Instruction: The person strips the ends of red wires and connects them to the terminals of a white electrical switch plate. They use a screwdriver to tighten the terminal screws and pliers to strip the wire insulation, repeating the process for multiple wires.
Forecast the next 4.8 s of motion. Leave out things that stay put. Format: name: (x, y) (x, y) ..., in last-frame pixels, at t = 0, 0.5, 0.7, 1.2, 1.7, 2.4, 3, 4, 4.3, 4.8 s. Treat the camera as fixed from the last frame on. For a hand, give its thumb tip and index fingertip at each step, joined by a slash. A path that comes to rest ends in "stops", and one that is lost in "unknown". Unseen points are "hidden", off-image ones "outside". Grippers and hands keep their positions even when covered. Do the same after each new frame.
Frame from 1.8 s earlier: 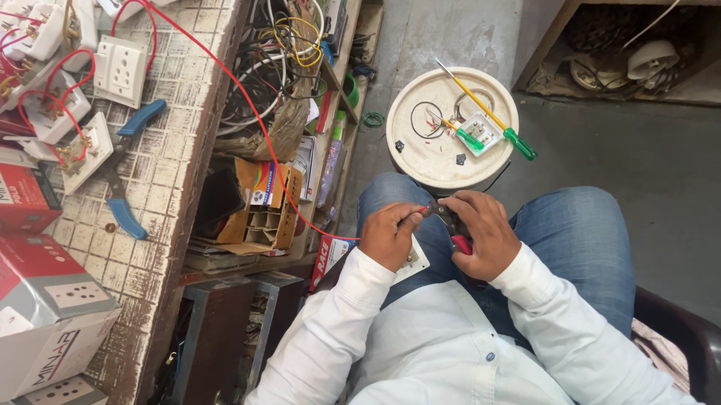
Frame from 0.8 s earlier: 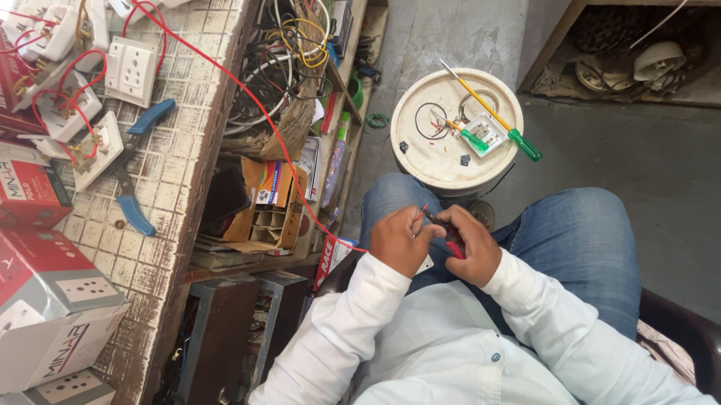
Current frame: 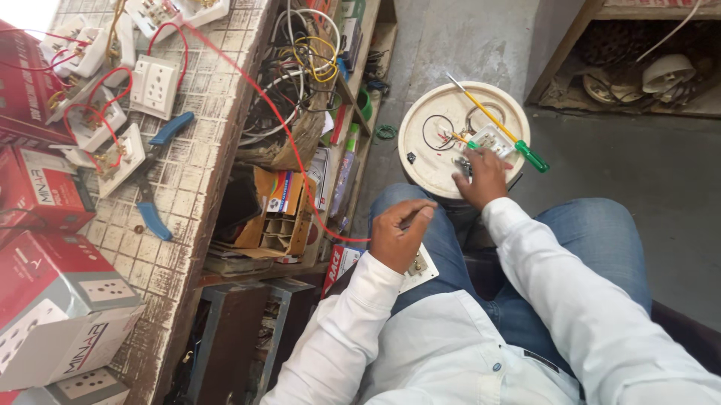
long red wire: (282, 121) (371, 118) (485, 154) (338, 185) (430, 179) (412, 176) (399, 167) (353, 163) (368, 165) (363, 159)
left hand: (428, 211)/(432, 203) (432, 253)/(428, 238) (419, 260)/(416, 250) (409, 271)/(403, 269) (388, 271)/(396, 258) (395, 275)/(402, 267) (400, 280)/(399, 268) (405, 287)/(397, 268) (404, 288)/(401, 260) (398, 274)/(403, 266)
right hand: (451, 177)/(461, 153) (436, 252)/(439, 248) (428, 263)/(438, 254) (422, 267)/(431, 263) (418, 269)/(416, 263) (414, 269)/(414, 267) (412, 271)/(412, 268) (415, 269)/(413, 264) (411, 273)/(411, 265) (413, 269)/(411, 259)

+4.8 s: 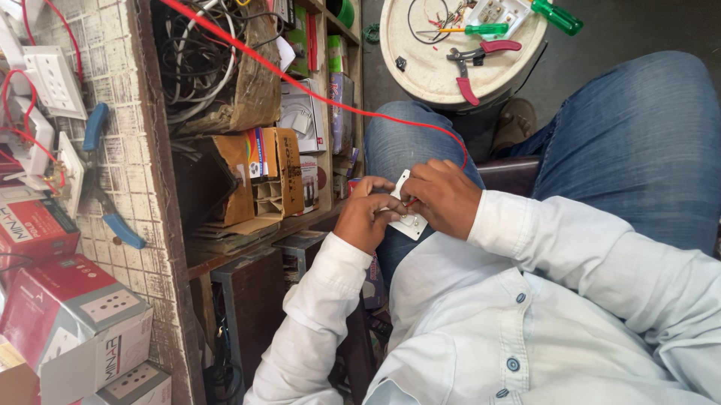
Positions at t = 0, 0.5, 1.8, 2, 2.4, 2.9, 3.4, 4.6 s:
long red wire: (327, 101) (316, 90) (349, 77) (348, 77) (347, 73) (356, 68) (353, 70) (336, 64)
white switch plate: (407, 209) (415, 201) (392, 178) (393, 178) (394, 177) (395, 173) (393, 175) (413, 188)
small green-handled screwdriver: (469, 30) (469, 30) (420, 213) (409, 215) (406, 222) (410, 222) (407, 227) (431, 69)
left hand: (400, 217)/(404, 209) (400, 216)/(402, 209) (391, 201)/(391, 185) (392, 203)/(392, 187) (394, 202)/(393, 190) (394, 198)/(397, 187) (389, 200)/(389, 176) (414, 146)/(401, 127)
right hand: (413, 211)/(407, 202) (490, 70)/(492, 85) (462, 211)/(456, 195) (455, 212)/(449, 198) (455, 214)/(449, 204) (449, 220)/(460, 202) (445, 225)/(453, 209) (452, 110)/(476, 53)

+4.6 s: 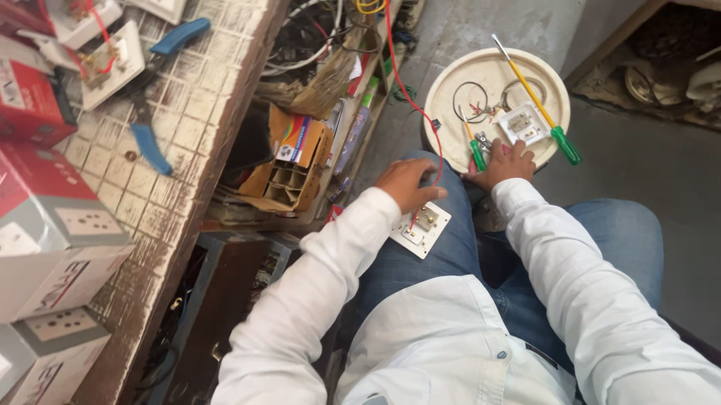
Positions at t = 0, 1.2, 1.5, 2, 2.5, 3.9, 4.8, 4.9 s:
long red wire: (406, 94) (410, 93) (409, 90) (402, 79) (390, 68) (305, 116) (352, 124) (445, 81)
red-handled wire stripper: (489, 150) (456, 221) (455, 218) (460, 216) (488, 220) (470, 239) (503, 156) (503, 156)
left hand: (440, 192)/(432, 171) (448, 185)/(444, 182) (451, 186)/(448, 184) (443, 172)/(440, 168) (444, 184)/(464, 169) (464, 227)/(428, 233) (466, 236)/(464, 221) (461, 241)/(459, 225)
right hand: (461, 178)/(497, 144) (473, 244)/(454, 215) (470, 242)/(452, 213) (473, 240)/(454, 207) (486, 240)/(489, 192) (470, 263)/(462, 224) (464, 237)/(459, 234) (467, 243)/(471, 236)

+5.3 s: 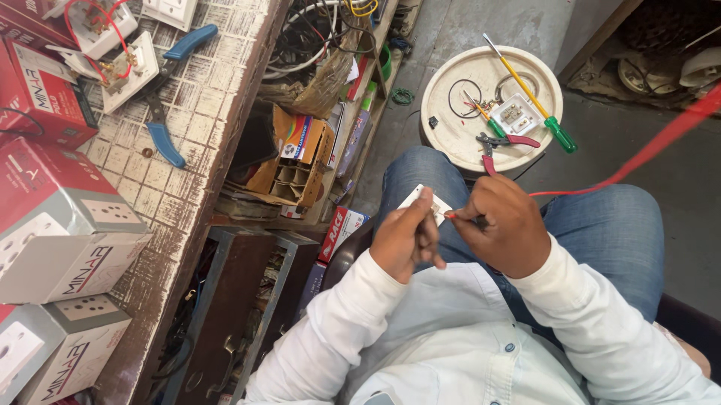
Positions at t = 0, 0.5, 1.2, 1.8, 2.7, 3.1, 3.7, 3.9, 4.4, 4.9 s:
long red wire: (631, 166) (509, 102) (516, 117) (447, 111) (413, 105) (395, 92) (378, 85) (378, 84) (369, 86) (361, 85)
white switch plate: (426, 208) (426, 208) (426, 208) (419, 216) (426, 219) (422, 219) stops
left hand: (432, 199)/(441, 224) (443, 208)/(447, 211) (433, 214)/(435, 212) (413, 226)/(415, 219) (415, 231)/(418, 220) (414, 236)/(416, 222) stops
right hand: (451, 217)/(474, 217) (450, 225)/(460, 219) (460, 229)/(458, 220) (438, 223)/(433, 216) (440, 224)/(437, 220) (431, 224)/(430, 220) stops

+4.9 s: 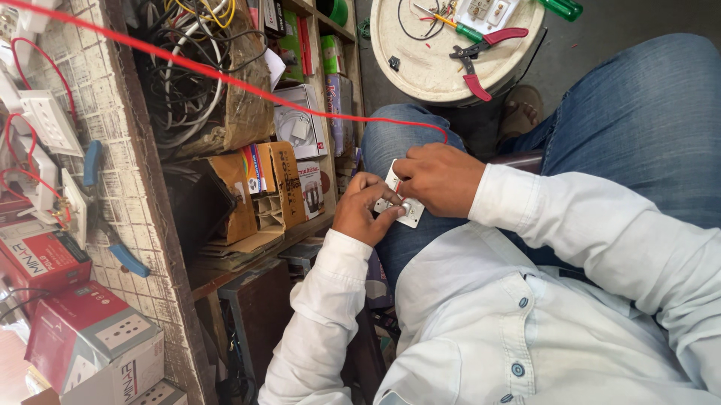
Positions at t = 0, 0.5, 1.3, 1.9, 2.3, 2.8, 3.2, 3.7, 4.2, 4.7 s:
long red wire: (270, 97) (258, 102) (264, 123) (321, 95) (313, 112) (330, 100) (305, 109) (302, 113) (248, 135) (261, 115)
white switch plate: (401, 198) (399, 201) (409, 194) (408, 193) (413, 192) (415, 193) (411, 192) (408, 192) (398, 193) (401, 202)
red-handled wire stripper: (475, 55) (475, 55) (476, 61) (471, 100) (437, 200) (438, 199) (440, 194) (452, 79) stops
left hand: (401, 214)/(396, 203) (402, 219)/(394, 206) (413, 214)/(387, 188) (405, 199)/(397, 184) (411, 199)/(406, 189) (411, 198)/(405, 189) (406, 196)/(401, 190) (400, 193)/(396, 189) (404, 202)/(403, 203) (389, 211)/(398, 194)
right hand: (411, 199)/(407, 197) (407, 203)/(404, 200) (479, 99)/(483, 36) (473, 134)/(466, 80) (460, 219)/(429, 174) (462, 211)/(430, 182) (459, 218)/(437, 186) (458, 105)/(455, 63) (418, 214)/(410, 202) (413, 206)/(409, 199)

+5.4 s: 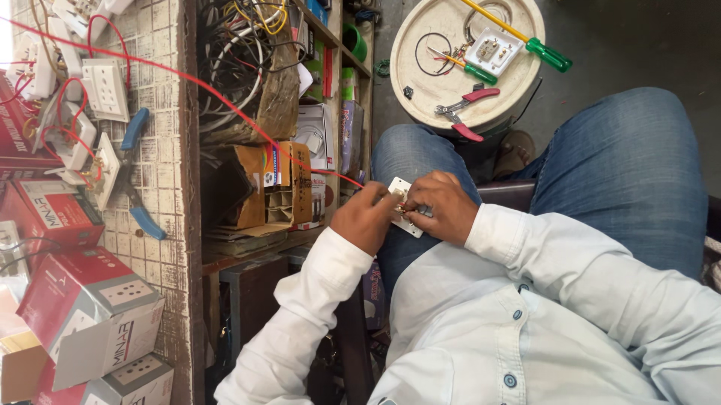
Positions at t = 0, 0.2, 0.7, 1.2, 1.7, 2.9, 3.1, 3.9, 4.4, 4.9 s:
long red wire: (231, 105) (235, 100) (255, 95) (241, 99) (250, 107) (311, 134) (301, 132) (307, 133) (321, 134) (322, 133)
left hand: (395, 213)/(392, 206) (398, 212)/(397, 210) (404, 211)/(405, 207) (407, 209)/(409, 200) (407, 210)/(413, 199) (410, 213)/(408, 203) (409, 213)/(409, 201) (408, 211)/(407, 200) (411, 216)/(407, 199) (413, 213)/(399, 205)
right hand: (410, 219)/(409, 210) (409, 219)/(409, 210) (413, 219)/(414, 213) (417, 209)/(417, 206) (424, 212)/(423, 204) (420, 212)/(420, 204) (419, 211)/(419, 204) (416, 211)/(418, 206) (415, 211)/(420, 203) (432, 195)/(426, 184)

